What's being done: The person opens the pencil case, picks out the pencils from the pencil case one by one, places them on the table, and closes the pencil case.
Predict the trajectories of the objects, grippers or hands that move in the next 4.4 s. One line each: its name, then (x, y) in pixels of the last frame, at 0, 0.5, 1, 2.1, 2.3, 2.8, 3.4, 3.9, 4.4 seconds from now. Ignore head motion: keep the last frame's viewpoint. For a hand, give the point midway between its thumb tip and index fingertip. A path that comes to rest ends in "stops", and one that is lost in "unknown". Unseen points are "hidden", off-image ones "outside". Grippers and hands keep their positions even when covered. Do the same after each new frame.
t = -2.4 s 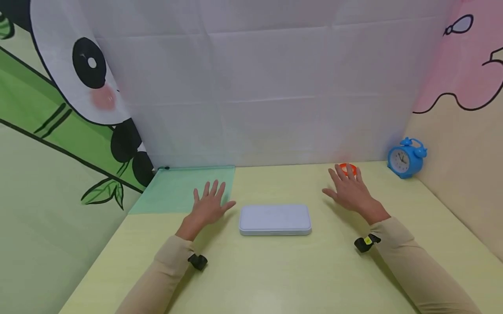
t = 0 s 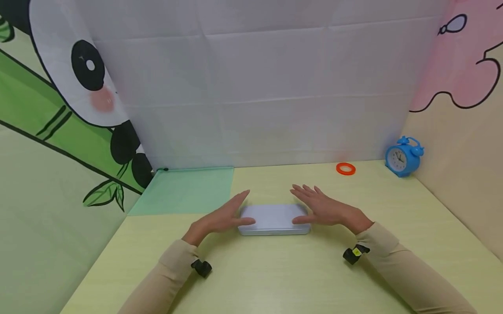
left hand: (244, 204) (246, 211) (248, 213) (249, 214) (250, 214) (249, 213) (247, 213) (243, 210) (241, 207)
right hand: (285, 205) (284, 217) (283, 216) (281, 217) (281, 217) (282, 216) (281, 212) (285, 204) (293, 189)

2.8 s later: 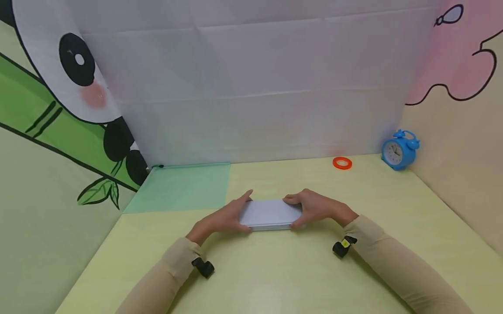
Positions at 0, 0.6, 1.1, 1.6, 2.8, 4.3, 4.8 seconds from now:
pale lavender pencil case: (270, 215) (271, 215) (270, 214) (271, 209) (270, 203) stops
left hand: (247, 209) (245, 209) (240, 207) (238, 204) (235, 202) (239, 212) (239, 212)
right hand: (280, 212) (278, 208) (282, 200) (290, 185) (294, 185) (292, 192) (291, 192)

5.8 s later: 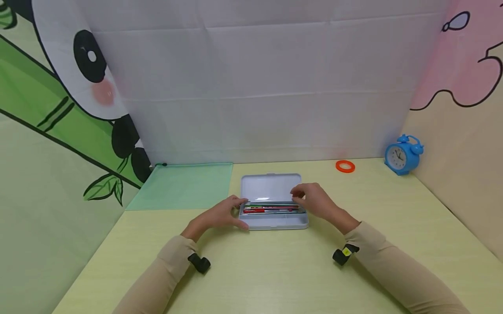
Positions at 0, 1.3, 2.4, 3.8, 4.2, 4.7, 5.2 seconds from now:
teal pencil with white eraser: hidden hidden (275, 206) (339, 197) (345, 199) (341, 199) (338, 200)
right hand: (285, 198) (275, 211) (280, 207) (336, 199) (343, 199) (338, 200) (336, 199)

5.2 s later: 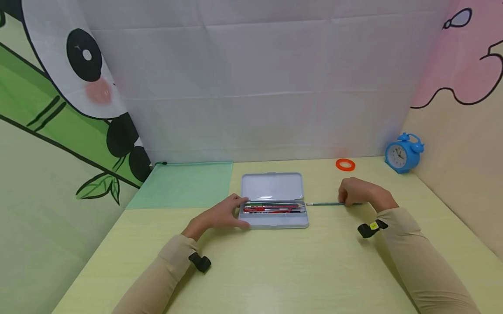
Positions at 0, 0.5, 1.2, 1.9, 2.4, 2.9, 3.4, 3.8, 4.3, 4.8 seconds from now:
right hand: (335, 203) (335, 204) (324, 194) (293, 200) (280, 204) (267, 207) (265, 208) (265, 208) (265, 207) (273, 205)

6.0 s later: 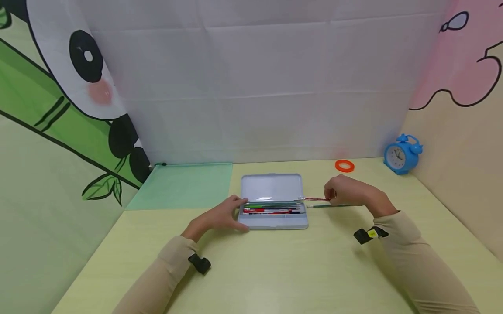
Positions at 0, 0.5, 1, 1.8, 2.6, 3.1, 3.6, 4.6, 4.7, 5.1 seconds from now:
red pencil with white eraser: (328, 200) (335, 206) (338, 210) (336, 213) (334, 209) (335, 207) (335, 207) (332, 208) (332, 208) (340, 207)
right hand: (320, 202) (327, 206) (328, 212) (326, 211) (325, 206) (321, 207) (321, 207) (319, 207) (319, 207) (317, 202)

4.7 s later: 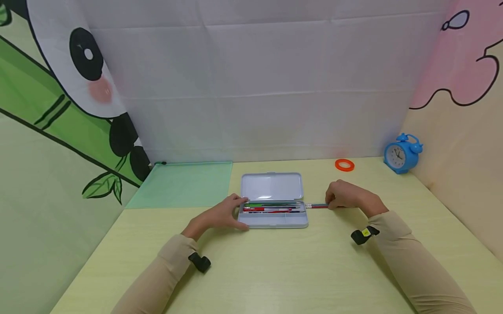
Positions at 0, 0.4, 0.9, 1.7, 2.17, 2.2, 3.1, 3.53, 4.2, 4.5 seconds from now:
gray-green pencil: hidden hidden hidden hidden hidden hidden (271, 203) (271, 203) (282, 198) (297, 199)
right hand: (319, 206) (317, 201) (310, 193) (281, 201) (272, 202) (272, 202) (264, 204) (263, 204) (281, 198) (294, 201)

